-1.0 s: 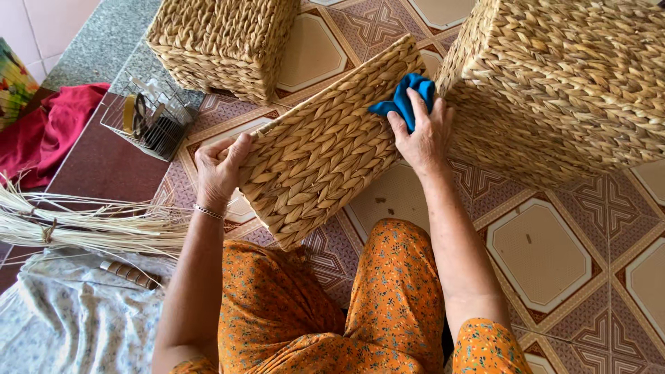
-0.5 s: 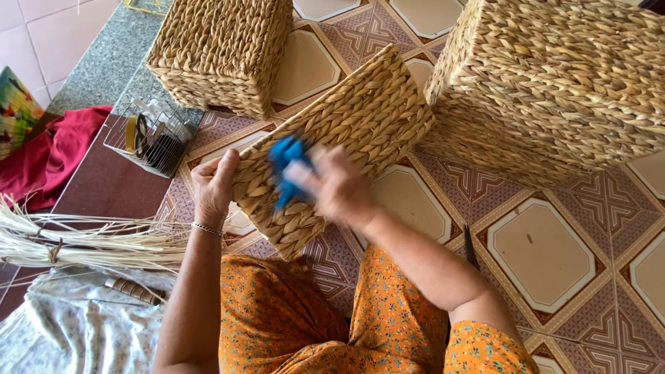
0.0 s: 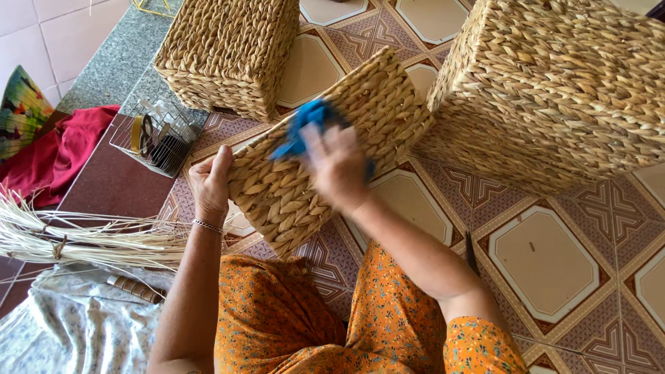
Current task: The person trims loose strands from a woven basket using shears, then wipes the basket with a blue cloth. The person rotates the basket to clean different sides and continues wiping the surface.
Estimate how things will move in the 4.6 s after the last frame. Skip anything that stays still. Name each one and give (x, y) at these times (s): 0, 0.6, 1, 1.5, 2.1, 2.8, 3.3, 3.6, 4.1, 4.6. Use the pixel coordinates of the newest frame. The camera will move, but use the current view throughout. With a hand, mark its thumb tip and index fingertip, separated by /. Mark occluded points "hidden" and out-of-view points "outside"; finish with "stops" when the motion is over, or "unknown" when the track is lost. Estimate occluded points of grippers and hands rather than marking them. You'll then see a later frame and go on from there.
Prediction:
small rectangular woven basket: (328, 149) (331, 155) (325, 145) (323, 144) (329, 141) (330, 132) (329, 144) (341, 143) (321, 147) (328, 135)
blue cloth: (312, 130) (403, 74) (255, 223) (420, 95) (308, 159) (261, 220) (402, 51) (267, 178) (398, 67) (260, 212)
left hand: (225, 148)/(235, 166) (235, 157)/(243, 167) (223, 150)/(235, 156) (221, 147)/(230, 160) (223, 146)/(233, 153) (223, 151)/(233, 160) (232, 152)/(241, 162) (227, 152)/(239, 162) (230, 150)/(241, 155) (227, 146)/(239, 150)
right hand: (314, 143)/(310, 129) (386, 85)/(400, 62) (271, 238)/(239, 234) (411, 101)/(423, 83) (322, 161)/(312, 153) (269, 227)/(250, 224) (394, 63)/(408, 43) (262, 196)/(243, 180) (387, 87)/(392, 58) (277, 220)/(252, 215)

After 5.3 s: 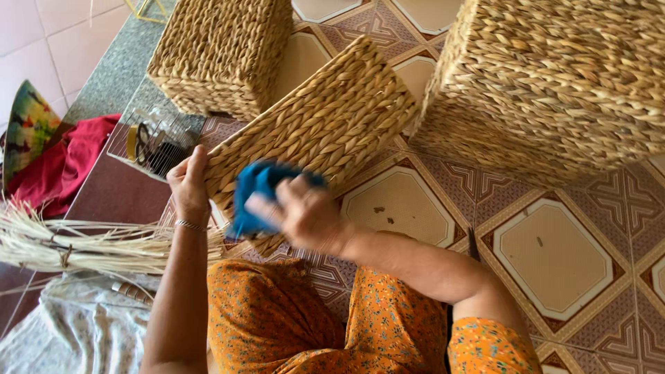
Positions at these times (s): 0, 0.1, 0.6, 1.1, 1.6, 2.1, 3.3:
small rectangular woven basket: (310, 140) (309, 134) (300, 143) (299, 132) (295, 136) (287, 131) (280, 138)
blue cloth: (266, 194) (259, 216) (390, 85) (269, 209) (352, 97) (279, 176) (317, 104)
left hand: (197, 151)/(210, 160) (196, 151)/(210, 161) (197, 149)/(208, 154) (191, 150)/(204, 155) (187, 147)/(197, 157) (263, 206)/(226, 176) (268, 214)/(242, 188)
right hand: (277, 201)/(259, 192) (268, 229)/(243, 224) (387, 101)/(392, 77) (293, 206)/(269, 209) (360, 113)/(350, 95) (288, 191)/(264, 178) (323, 112)/(315, 103)

